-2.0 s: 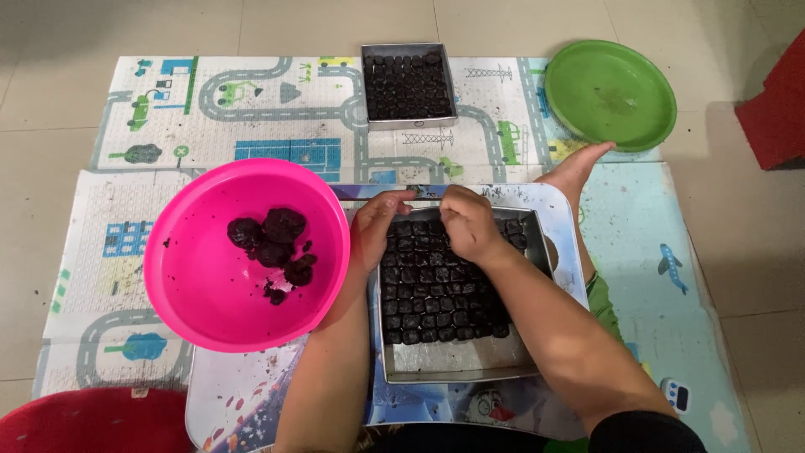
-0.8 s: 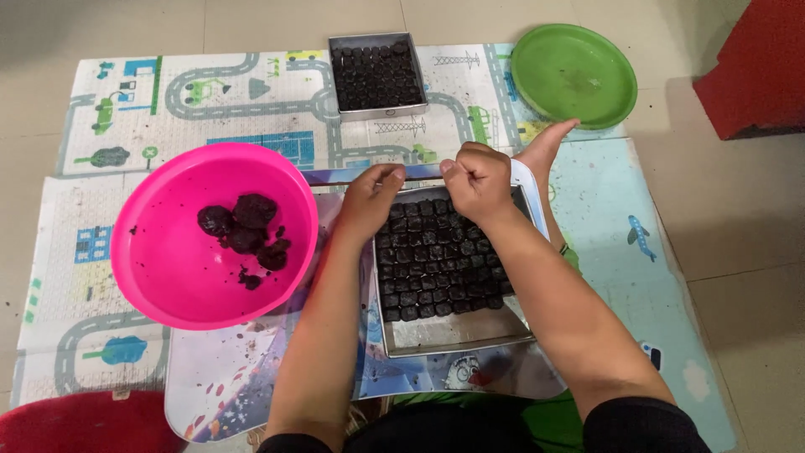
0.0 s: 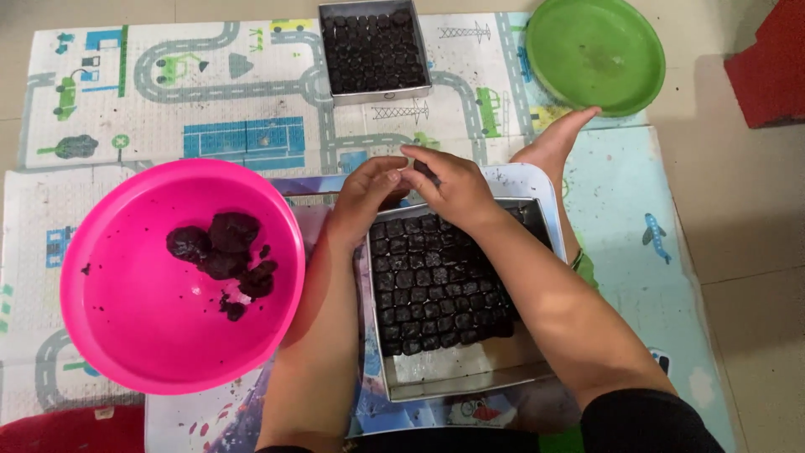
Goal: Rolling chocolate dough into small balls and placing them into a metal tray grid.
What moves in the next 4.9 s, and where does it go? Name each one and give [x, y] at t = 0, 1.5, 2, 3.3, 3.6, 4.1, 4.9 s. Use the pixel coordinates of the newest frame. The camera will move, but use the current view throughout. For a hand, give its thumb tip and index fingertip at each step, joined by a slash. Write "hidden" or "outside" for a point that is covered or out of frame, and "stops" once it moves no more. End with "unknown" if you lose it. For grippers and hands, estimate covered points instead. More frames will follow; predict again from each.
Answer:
small chocolate dough cube: [424, 172] [422, 188] [413, 188] [417, 185] [419, 187] [416, 188] [411, 184]
left hand: [395, 172]/[404, 159] [404, 179]/[414, 188] [400, 174]/[413, 181] [402, 178]/[411, 188] [406, 179]/[412, 189] [402, 177]/[411, 183] [400, 179]/[409, 183]
right hand: [407, 172]/[403, 146] [405, 191]/[404, 180] [400, 197]/[396, 166] [407, 192]/[403, 168] [406, 187]/[401, 176] [409, 190]/[401, 174] [406, 193]/[397, 164]

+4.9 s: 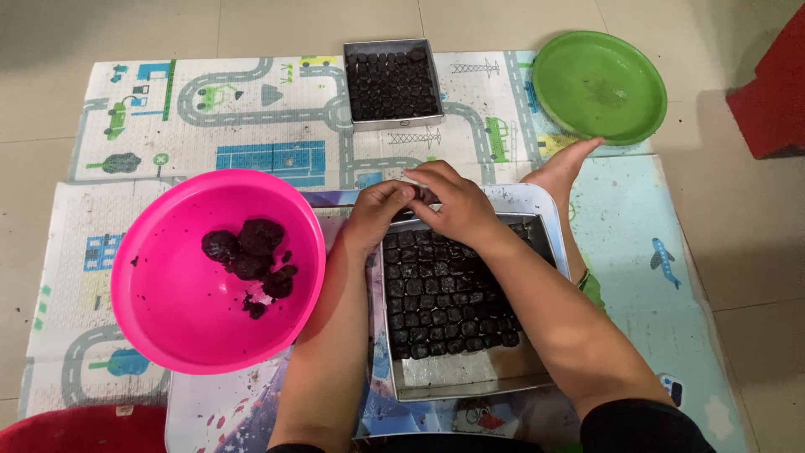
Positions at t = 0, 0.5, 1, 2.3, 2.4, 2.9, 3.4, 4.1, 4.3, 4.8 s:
right hand: [413, 199]/[405, 173] [412, 201]/[405, 180] [408, 204]/[405, 180] [404, 206]/[403, 179] [405, 206]/[404, 180] [411, 202]/[406, 186] [407, 207]/[412, 178] [409, 198]/[406, 185] [410, 194]/[407, 189] [417, 198]/[405, 182]

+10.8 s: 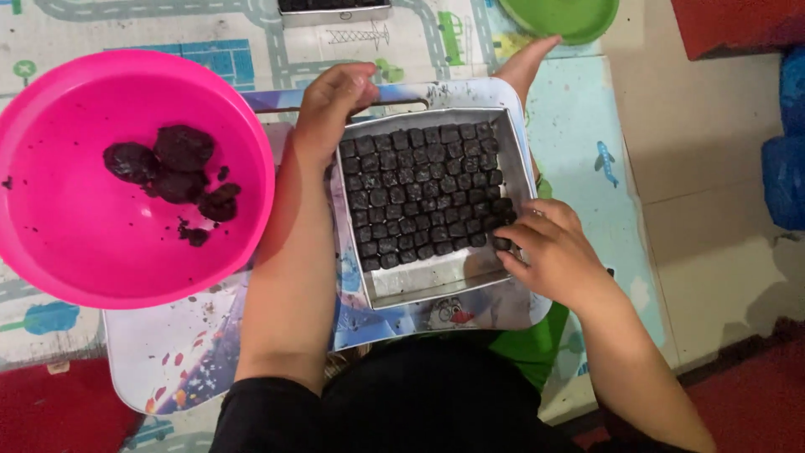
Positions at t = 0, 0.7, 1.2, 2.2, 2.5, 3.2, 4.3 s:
left hand: [360, 81]/[370, 71] [364, 81]/[372, 68] [367, 83]/[373, 68] [381, 90]/[388, 75] [405, 82]/[405, 67] [406, 77]/[411, 68] [406, 78]/[413, 68]
right hand: [501, 254]/[499, 234] [504, 247]/[505, 230] [510, 244]/[507, 231] [321, 220]/[290, 186] [256, 202]/[250, 187] [253, 190]/[225, 179] [225, 183]/[229, 201]

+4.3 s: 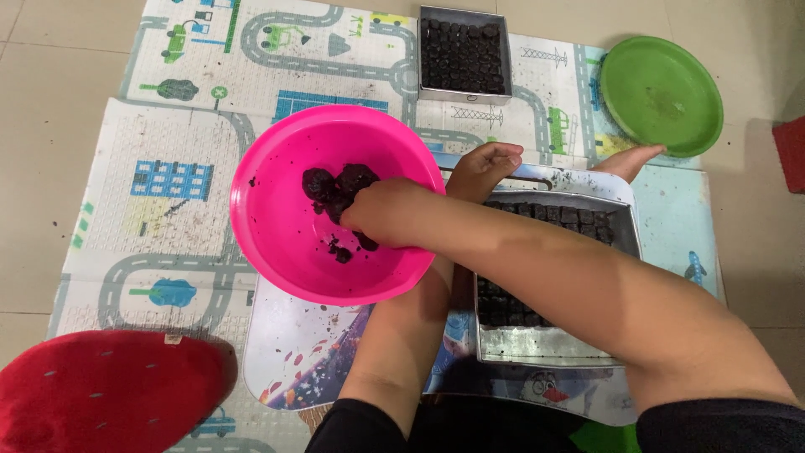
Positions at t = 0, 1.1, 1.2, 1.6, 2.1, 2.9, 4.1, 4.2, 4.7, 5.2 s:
right hand: [368, 219]/[363, 234] [341, 240]/[350, 252] [343, 234]/[352, 249] [344, 242]/[347, 247] [357, 229]/[339, 196] [379, 218]/[390, 230] [350, 230]/[359, 240] [339, 225]/[359, 247] [353, 241]/[366, 256] [359, 249]/[357, 261]

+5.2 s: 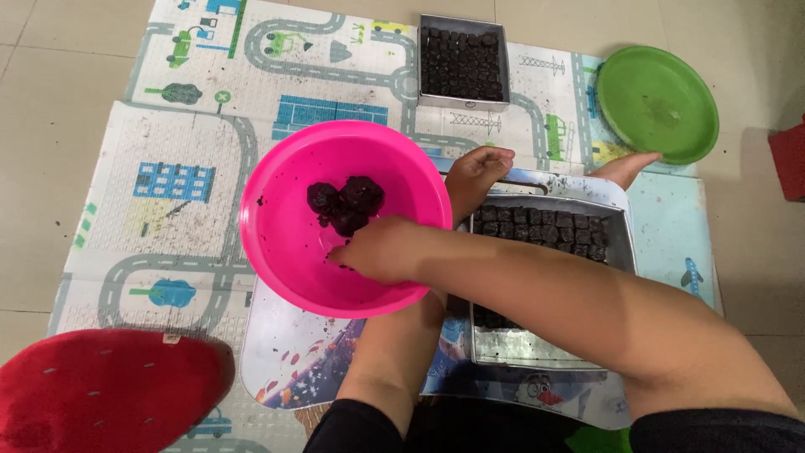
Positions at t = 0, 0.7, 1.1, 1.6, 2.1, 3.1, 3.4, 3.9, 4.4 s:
small chocolate dough lump: hidden hidden hidden hidden hidden hidden hidden [374, 270] [506, 224]
right hand: [358, 252]/[356, 264] [361, 251]/[347, 245] [370, 262]/[370, 271] [364, 267]/[379, 283] [354, 271]/[370, 284] [363, 273]/[374, 282] [369, 271]/[375, 277] [372, 265]/[356, 267] [520, 214]/[507, 211]

